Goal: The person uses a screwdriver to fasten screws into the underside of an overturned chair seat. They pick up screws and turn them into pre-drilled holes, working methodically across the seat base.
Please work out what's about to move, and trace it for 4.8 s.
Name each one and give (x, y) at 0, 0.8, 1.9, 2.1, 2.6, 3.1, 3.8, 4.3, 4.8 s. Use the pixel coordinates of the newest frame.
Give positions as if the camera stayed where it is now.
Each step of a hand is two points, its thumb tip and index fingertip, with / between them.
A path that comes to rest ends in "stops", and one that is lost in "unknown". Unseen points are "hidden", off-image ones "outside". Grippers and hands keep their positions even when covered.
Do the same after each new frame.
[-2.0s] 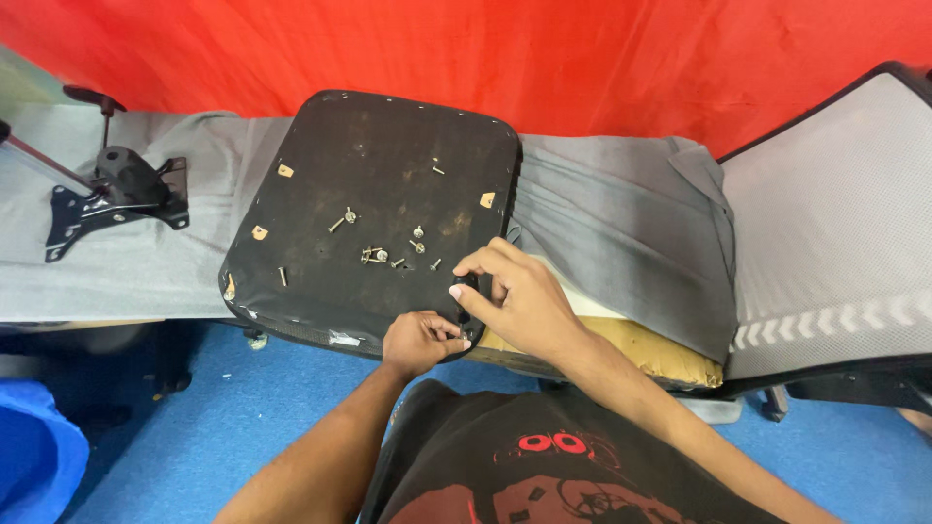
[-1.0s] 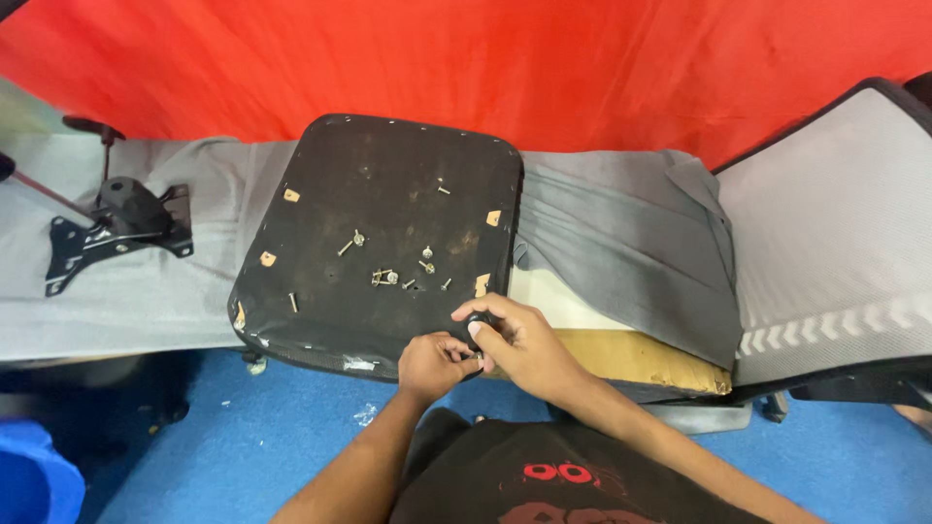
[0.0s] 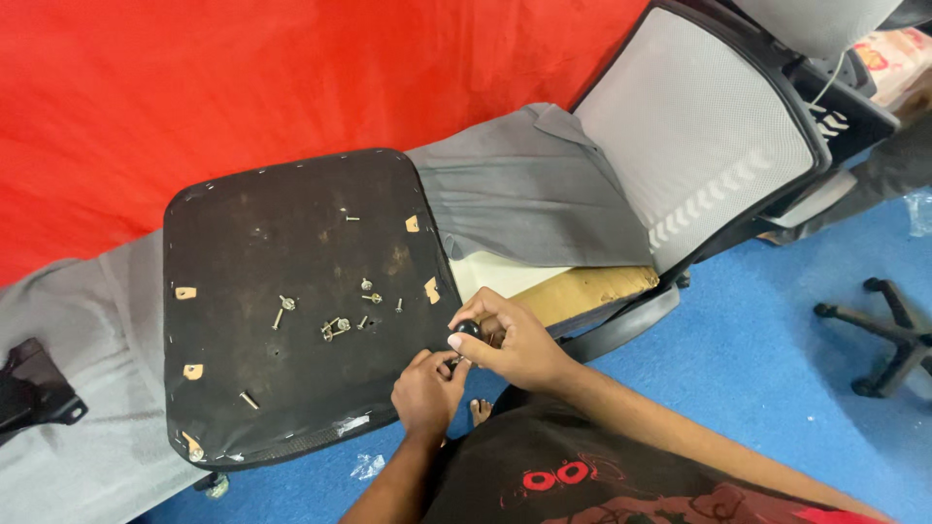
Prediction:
black-handled screwdriver: (466, 333) (463, 332) (469, 326) (463, 334) (466, 327) (465, 342) (461, 336) (463, 334) (471, 366)
left hand: (467, 363)/(456, 359) (465, 362)/(454, 364) (469, 365)/(458, 364) (467, 365)/(457, 365) (461, 365)/(451, 363) (460, 368)/(450, 372) stops
right hand: (458, 342)/(461, 329) (455, 342)/(449, 328) (449, 328)/(455, 320) (442, 342)/(448, 335) (445, 331)/(456, 322) (456, 344)/(445, 340) (444, 342)/(452, 333) (449, 350)/(450, 342) (472, 400)/(464, 370)

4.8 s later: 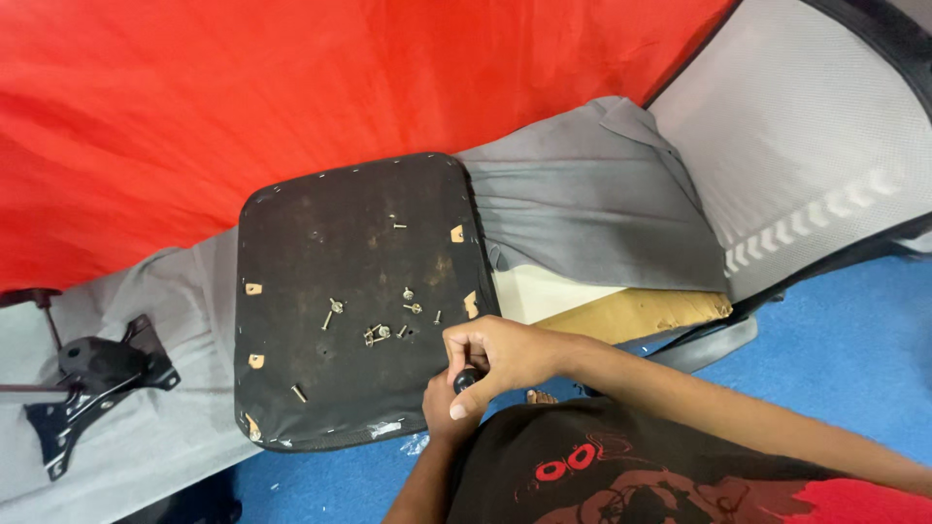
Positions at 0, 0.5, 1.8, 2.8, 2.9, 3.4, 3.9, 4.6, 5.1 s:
black-handled screwdriver: (466, 380) (485, 380) (411, 295) (417, 337) stops
long silver screw: (326, 319) (326, 319) (326, 319) (302, 308) (290, 317) (261, 346) (275, 339) stops
left hand: (484, 378)/(474, 377) (504, 379)/(487, 379) (342, 332)/(343, 332) (302, 316)/(301, 319) (288, 322)/(287, 322) (265, 344)/(260, 341) (286, 333)/(277, 331) stops
right hand: (461, 415)/(461, 382) (483, 422)/(481, 379) (398, 318)/(403, 303) (412, 355)/(417, 331) (416, 354)/(423, 336) (418, 352)/(426, 330) (416, 353)/(425, 334) (417, 349)/(423, 324) (416, 354)/(421, 332)

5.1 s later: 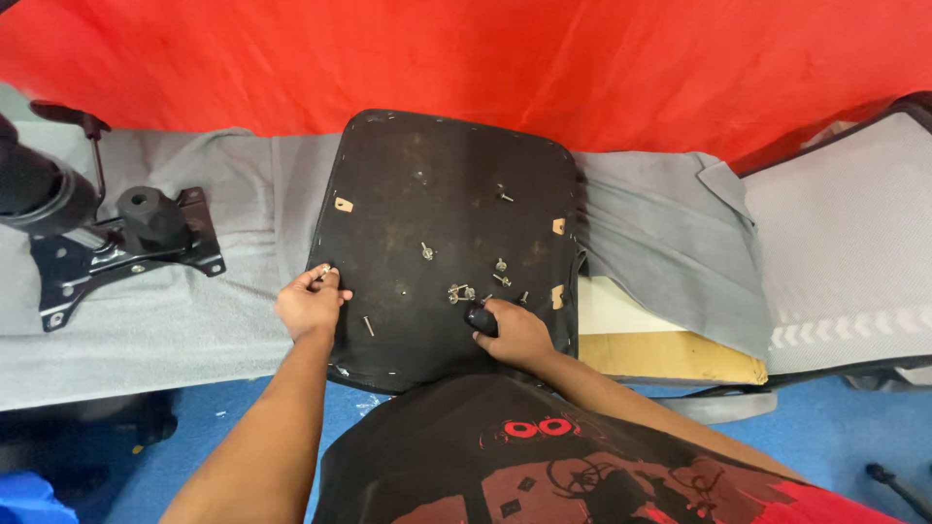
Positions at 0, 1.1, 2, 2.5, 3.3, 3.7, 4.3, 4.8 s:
black-handled screwdriver: (484, 320) (493, 307) (503, 310) (470, 281) (344, 197) (318, 191) stops
long silver screw: (328, 271) hidden hidden (372, 275) (371, 274) (360, 265) stops
left hand: (335, 271)/(332, 269) (346, 267)/(350, 268) (352, 270)/(361, 281) (371, 271)/(379, 281) (357, 250)/(381, 279) (353, 254)/(372, 273) stops
right hand: (476, 337)/(484, 317) (481, 321)/(491, 307) (485, 318)/(505, 311) (450, 292)/(473, 291) (353, 139)/(337, 186) (332, 138)/(313, 176) (326, 143)/(318, 196) (315, 142)/(310, 192)

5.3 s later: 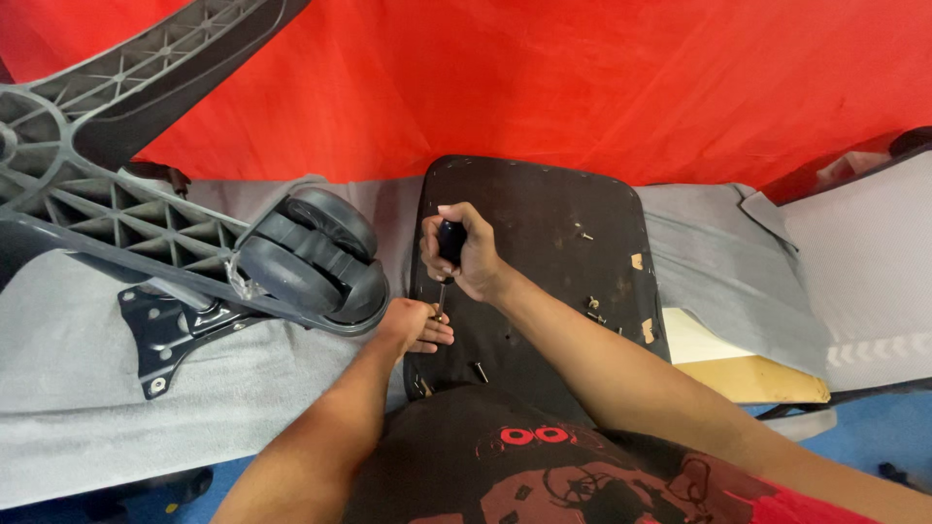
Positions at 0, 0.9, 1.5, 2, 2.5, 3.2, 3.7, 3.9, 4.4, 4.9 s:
black-handled screwdriver: (450, 247) (462, 255) (462, 276) (451, 278) (461, 279) (455, 276) (436, 281) (444, 279) (438, 284) (444, 274)
left hand: (435, 303)/(445, 321) (437, 299)/(443, 323) (418, 309)/(427, 330) (428, 325)/(425, 330) (431, 324)/(427, 325) (432, 323)/(427, 324) (431, 323)/(426, 327) (434, 324)/(426, 333) (434, 321)/(432, 325) (437, 327)/(424, 334)
right hand: (446, 208)/(441, 251) (484, 211)/(452, 249) (472, 239)/(456, 218) (447, 232)/(431, 210) (462, 257)/(428, 251) (445, 247)/(411, 241) (425, 246)/(420, 263) (434, 241)/(431, 258) (426, 242)/(422, 262) (453, 236)/(424, 248)

